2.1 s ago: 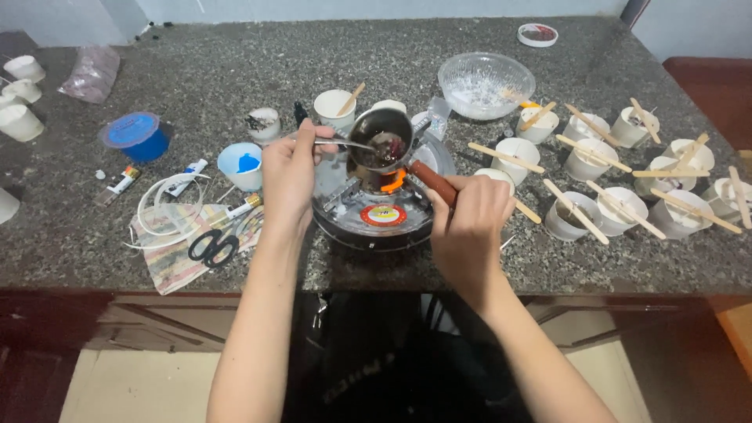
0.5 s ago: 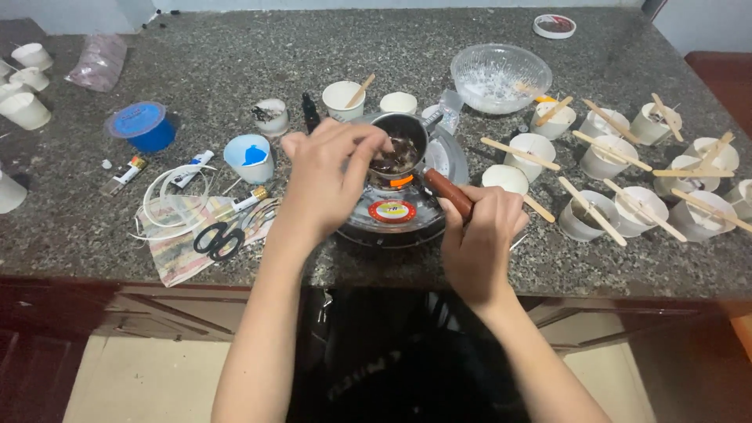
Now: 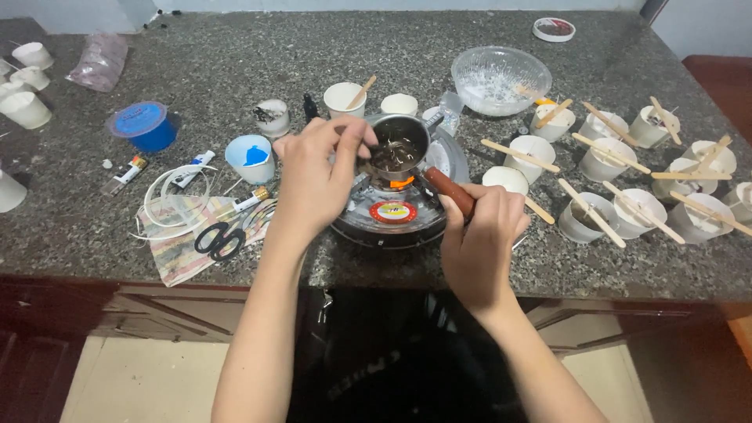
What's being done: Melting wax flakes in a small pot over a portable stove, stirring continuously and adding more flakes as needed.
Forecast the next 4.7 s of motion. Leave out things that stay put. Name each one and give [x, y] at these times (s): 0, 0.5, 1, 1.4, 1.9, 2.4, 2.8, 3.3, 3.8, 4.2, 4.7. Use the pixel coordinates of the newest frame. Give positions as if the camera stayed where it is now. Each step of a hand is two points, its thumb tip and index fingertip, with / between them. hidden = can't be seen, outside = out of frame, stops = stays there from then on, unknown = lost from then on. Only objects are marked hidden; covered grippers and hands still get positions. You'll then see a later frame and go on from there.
left hand: [358, 121]/[373, 145] [366, 123]/[381, 148] [366, 123]/[380, 150] [358, 121]/[369, 147] [372, 132]/[377, 159] [377, 140]/[386, 161] [370, 134]/[378, 154] [370, 135]/[376, 156] [372, 135]/[375, 159] [374, 137]/[380, 162] [374, 133]/[382, 161]
right hand: [446, 197]/[463, 193] [437, 196]/[456, 194] [438, 199]/[455, 195] [435, 202]/[453, 198] [429, 203]/[450, 200] [431, 201]/[450, 198] [428, 202]/[448, 198] stops

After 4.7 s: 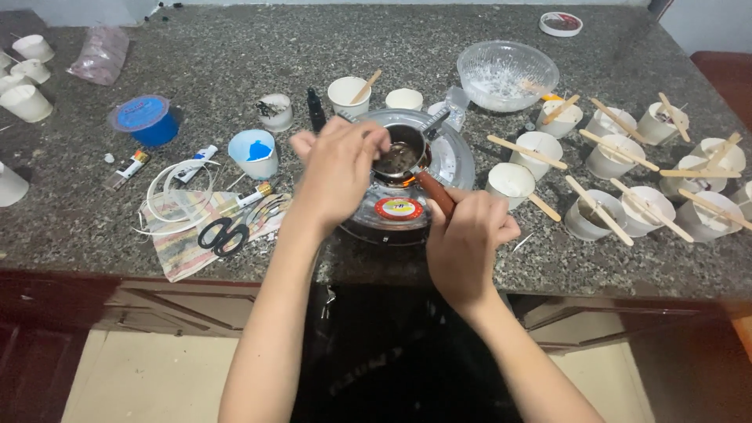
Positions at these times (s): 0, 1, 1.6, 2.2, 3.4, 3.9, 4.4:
small metal pot with wooden handle: [399, 153] [399, 152] [403, 139] [413, 129] [409, 139] [405, 136] [406, 144]
metal spoon: hidden hidden [366, 138] [361, 134] [370, 132] [370, 134] [361, 110]
left hand: [380, 129]/[387, 157] [381, 131]/[383, 163] [347, 109]/[364, 133] [323, 104]/[354, 129] [343, 105]/[364, 132] [306, 105]/[344, 123] [311, 96]/[350, 113]
right hand: [429, 200]/[451, 195] [427, 201]/[450, 197] [444, 200]/[463, 193] [456, 200]/[473, 188] [447, 204]/[468, 196] stops

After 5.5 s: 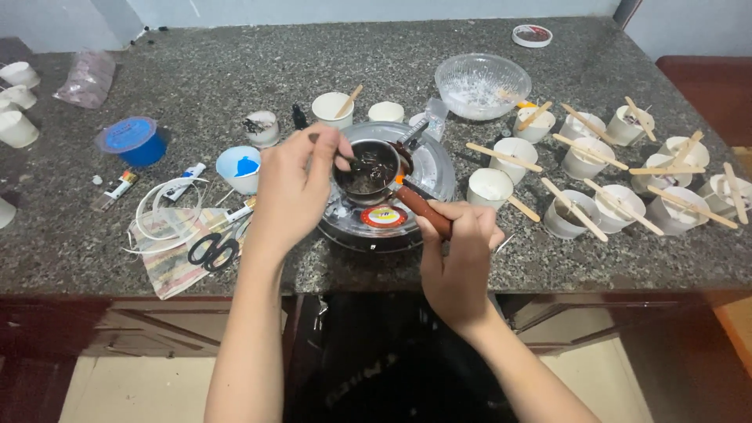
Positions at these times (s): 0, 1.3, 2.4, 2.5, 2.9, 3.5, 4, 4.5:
small metal pot with wooden handle: [369, 172] [451, 130] [474, 131] [477, 130] [481, 129] [478, 132] stops
metal spoon: [349, 165] [415, 119] [439, 121] [443, 120] [446, 120] [442, 122] stops
black-handled scissors: [226, 241] [226, 241] [210, 249] [206, 238] [315, 154] hidden hidden [345, 201]
left hand: [333, 128]/[351, 161] [325, 218]/[321, 229] [191, 264]/[206, 230] [182, 256]/[197, 230] [274, 168]/[292, 152] [364, 193]/[360, 213] [360, 198]/[367, 216] [347, 197]/[322, 188]
right hand: [420, 218]/[430, 207] [504, 183]/[519, 176] [527, 188]/[540, 180] stops

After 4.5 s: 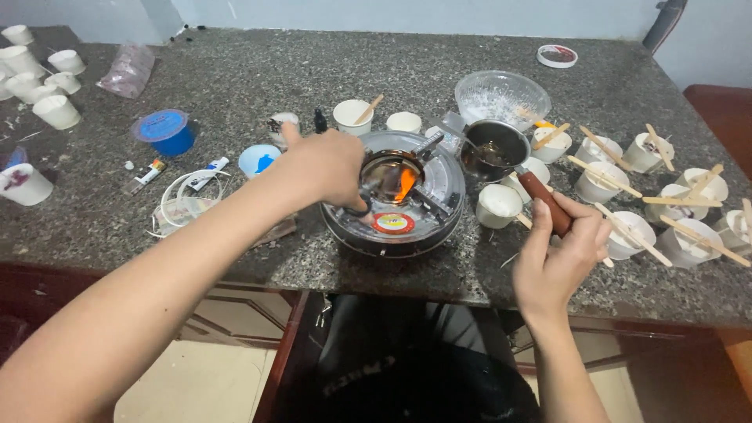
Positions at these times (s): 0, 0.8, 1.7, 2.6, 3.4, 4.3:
small metal pot with wooden handle: [493, 150] [490, 151] [487, 155] [481, 153] [477, 159] [484, 154]
metal spoon: [462, 139] [455, 138] [453, 140] [447, 138] [443, 142] [453, 137]
black-handled scissors: [362, 202] [376, 200] hidden [366, 176] [387, 190] [357, 147]
left hand: [364, 198]/[340, 187] [372, 197]/[354, 178] [369, 203]/[367, 189] [358, 159]/[353, 150] [376, 163]/[374, 163] [314, 137]/[345, 135]

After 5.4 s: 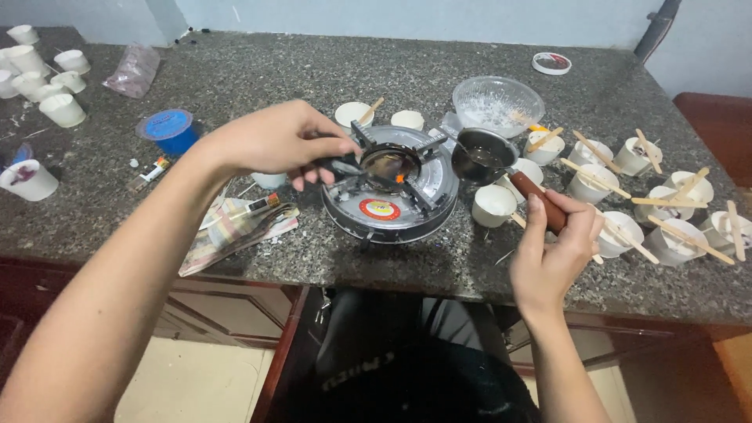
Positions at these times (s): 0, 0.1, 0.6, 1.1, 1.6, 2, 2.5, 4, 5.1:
small metal pot with wooden handle: [483, 156] [481, 158] [451, 165] [446, 168] stops
metal spoon: [454, 140] [449, 142] [413, 154] [409, 159] stops
black-handled scissors: [356, 168] [352, 153] [387, 168] [382, 176] [376, 184] [355, 159] [366, 160] [382, 176] [371, 162]
left hand: [347, 145]/[350, 151] [338, 138]/[343, 138] [383, 180]/[378, 182] [414, 200]/[414, 212] [386, 183]/[369, 212] [341, 153]/[340, 177] [352, 158]/[351, 179] [379, 183]/[379, 184] [364, 166]/[362, 187]
right hand: [536, 199]/[552, 195] [533, 200]/[548, 197] [490, 202]/[504, 200] [479, 207]/[494, 205] stops

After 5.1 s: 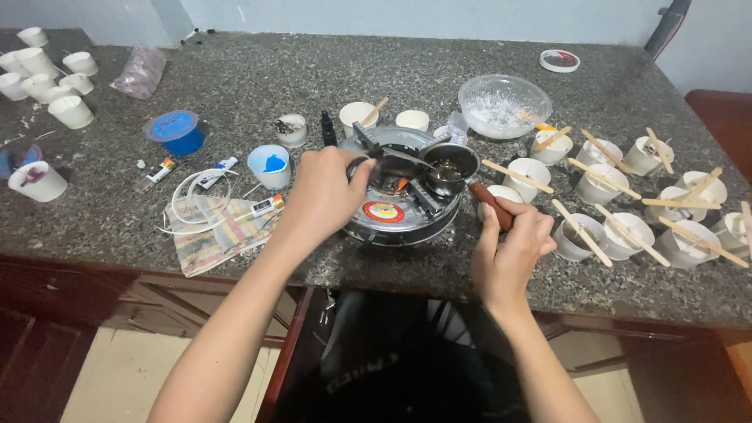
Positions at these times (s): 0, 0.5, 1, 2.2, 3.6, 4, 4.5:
black-handled scissors: [374, 162] [374, 160] [370, 166] [366, 169] hidden hidden [255, 176]
left hand: [366, 166]/[364, 188] [367, 165]/[366, 186] [362, 164]/[349, 176] [361, 169]/[357, 191] [377, 172]/[376, 168] [368, 182]/[370, 172] [247, 191]/[243, 187]

